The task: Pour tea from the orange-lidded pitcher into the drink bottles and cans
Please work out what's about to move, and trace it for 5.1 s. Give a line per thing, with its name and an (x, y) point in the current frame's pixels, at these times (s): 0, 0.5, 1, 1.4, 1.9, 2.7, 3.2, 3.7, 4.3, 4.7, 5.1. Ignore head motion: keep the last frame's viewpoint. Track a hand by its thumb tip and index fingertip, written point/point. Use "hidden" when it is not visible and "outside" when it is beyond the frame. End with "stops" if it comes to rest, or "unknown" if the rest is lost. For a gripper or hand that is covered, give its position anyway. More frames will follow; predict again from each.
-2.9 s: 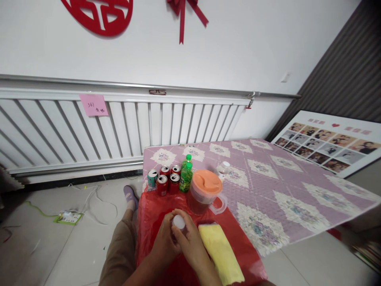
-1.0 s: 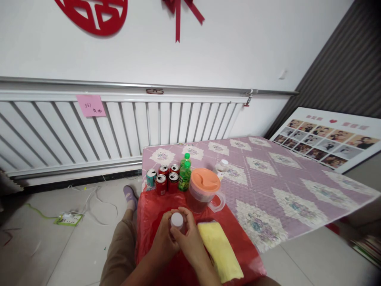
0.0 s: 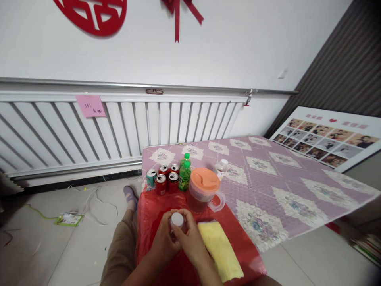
white bottle cap: (177, 219) (177, 218) (177, 218) (177, 218) (178, 217) (180, 217) (193, 219) (195, 242) (200, 251) (198, 252) (178, 257)
left hand: (183, 234)/(176, 212) (183, 234)/(176, 213) (183, 235)/(177, 213) (183, 235)/(177, 213) (182, 235)/(175, 213) (181, 234)/(175, 213) (179, 235)/(175, 215) (181, 234)/(174, 215) (180, 232)/(174, 210) (175, 236)/(167, 212) (174, 273)/(173, 257)
right hand: (174, 226)/(175, 213) (175, 226)/(175, 211) (174, 226)/(176, 213) (175, 226)/(176, 213) (176, 224)/(176, 213) (176, 221)/(178, 212) (191, 222)/(192, 211) (194, 246)/(193, 228) (199, 256)/(197, 238) (197, 256)/(195, 240) (179, 261)/(174, 248)

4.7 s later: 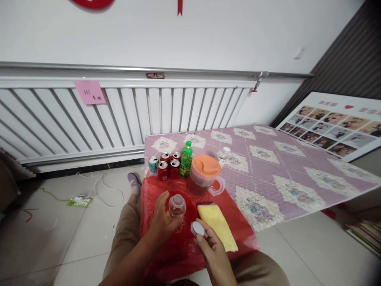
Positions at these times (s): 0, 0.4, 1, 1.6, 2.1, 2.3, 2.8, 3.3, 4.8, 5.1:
white bottle cap: (198, 229) (179, 233) (171, 234) (146, 194) (150, 190) (152, 189) (155, 186) stops
left hand: (177, 216)/(169, 195) (175, 245)/(175, 232) (170, 245)/(173, 231) (147, 197)/(147, 188) (155, 187)/(159, 181) unknown
right hand: (197, 232)/(195, 220) (180, 235)/(176, 225) (169, 237)/(165, 228) (165, 244)/(163, 238) (163, 247)/(161, 241) (164, 247)/(161, 241) (163, 249)/(162, 242) (160, 262)/(159, 252) outside/(168, 280) (194, 272)/(189, 258)

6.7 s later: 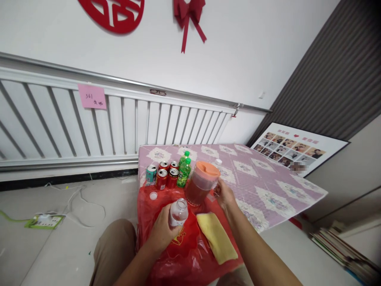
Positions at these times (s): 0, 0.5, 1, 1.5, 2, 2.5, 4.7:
orange-lidded pitcher: (202, 183) (220, 182) (224, 207) (221, 213) (219, 214) stops
right hand: (217, 175)/(220, 185) (241, 174)/(248, 186) (245, 191)/(257, 205) (234, 194)/(245, 207) (228, 193)/(242, 206) (223, 191)/(238, 205) (216, 188)/(232, 200)

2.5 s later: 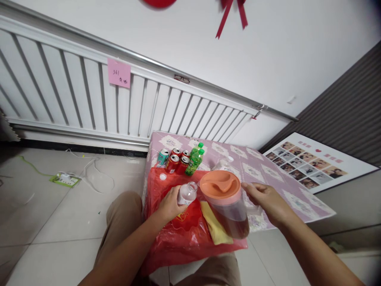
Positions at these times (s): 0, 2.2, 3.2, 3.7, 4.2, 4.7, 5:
right hand: (240, 181)/(252, 197) (234, 178)/(247, 192) (232, 180)/(249, 191) (232, 179)/(248, 191) stops

